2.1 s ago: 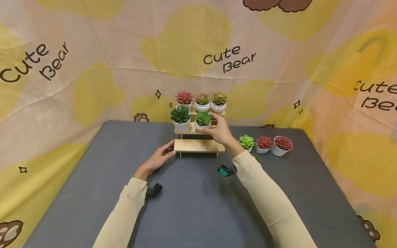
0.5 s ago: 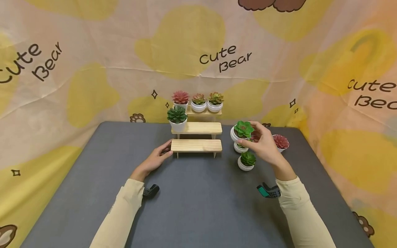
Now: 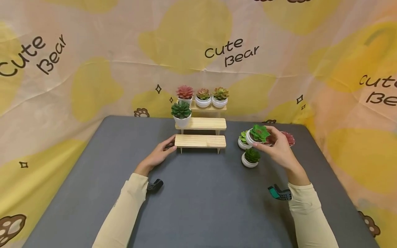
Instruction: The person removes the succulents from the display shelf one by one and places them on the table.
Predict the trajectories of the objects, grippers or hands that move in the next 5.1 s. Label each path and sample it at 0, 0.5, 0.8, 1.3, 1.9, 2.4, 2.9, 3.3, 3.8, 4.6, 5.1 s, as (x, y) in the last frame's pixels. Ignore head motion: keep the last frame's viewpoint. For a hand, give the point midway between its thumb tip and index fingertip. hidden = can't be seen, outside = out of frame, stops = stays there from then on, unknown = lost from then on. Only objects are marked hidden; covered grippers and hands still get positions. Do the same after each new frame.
bright green succulent in round white pot: (257, 136) (266, 141) (270, 143) (272, 148) (272, 152) (272, 153) (273, 156) stops
right hand: (254, 137) (263, 142) (266, 145) (270, 149) (269, 153) (268, 154) (269, 155) (269, 156) (270, 155) (263, 141) (239, 132)

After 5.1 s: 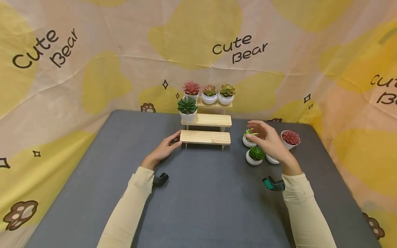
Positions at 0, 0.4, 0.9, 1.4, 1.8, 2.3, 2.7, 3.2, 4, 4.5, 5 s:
dark green succulent in tall white pot: (187, 110) (187, 110) (187, 110) (187, 110) (187, 110) (188, 110) (188, 109) (187, 109) (193, 114) (203, 118) (215, 122)
right hand: (245, 129) (224, 123) (205, 119) (197, 113) (192, 111) (189, 110) (188, 109) (188, 110) (193, 114) (204, 119) (216, 124)

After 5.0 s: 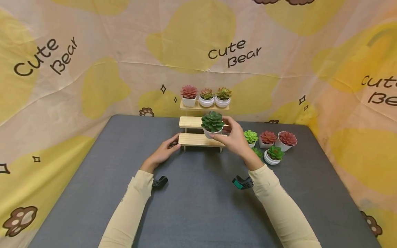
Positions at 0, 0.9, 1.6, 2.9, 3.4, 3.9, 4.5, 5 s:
dark green succulent in tall white pot: (212, 124) (236, 128) (257, 131) (300, 138) (302, 146) (298, 149) (295, 154) (295, 155)
right hand: (213, 126) (237, 130) (257, 133) (301, 141) (301, 149) (303, 151) (298, 155) (298, 157)

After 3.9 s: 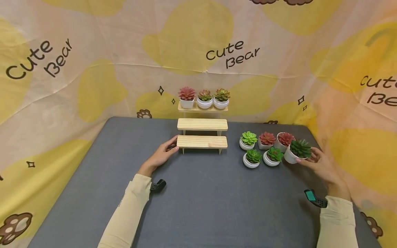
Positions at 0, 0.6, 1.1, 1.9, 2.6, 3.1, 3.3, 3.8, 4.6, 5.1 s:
right hand: (302, 152) (298, 156) (297, 158) (296, 155) (303, 143) (298, 135) (289, 134) (258, 143) (226, 122) (226, 106)

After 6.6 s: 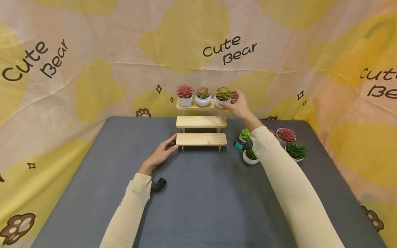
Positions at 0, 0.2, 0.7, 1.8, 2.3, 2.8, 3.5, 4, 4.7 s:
yellow-green succulent in round white pot: (223, 97) (225, 98) (227, 103) (231, 119) (236, 131) (241, 140) (250, 159) (255, 172) (257, 176)
right hand: (221, 98) (222, 98) (225, 103) (230, 120) (235, 132) (239, 142) (248, 159) (253, 173) (255, 177)

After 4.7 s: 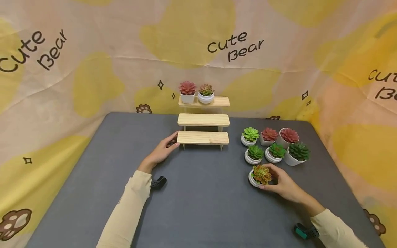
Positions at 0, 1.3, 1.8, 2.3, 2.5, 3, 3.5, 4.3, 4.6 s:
pink-green succulent in round white pot: (206, 94) (206, 94) (206, 94) (206, 94) (207, 94) (206, 94) (208, 95) (230, 104) (234, 106)
right hand: (257, 178) (234, 108) (212, 98) (209, 96) (207, 95) (203, 94) (206, 95) (227, 104) (231, 106)

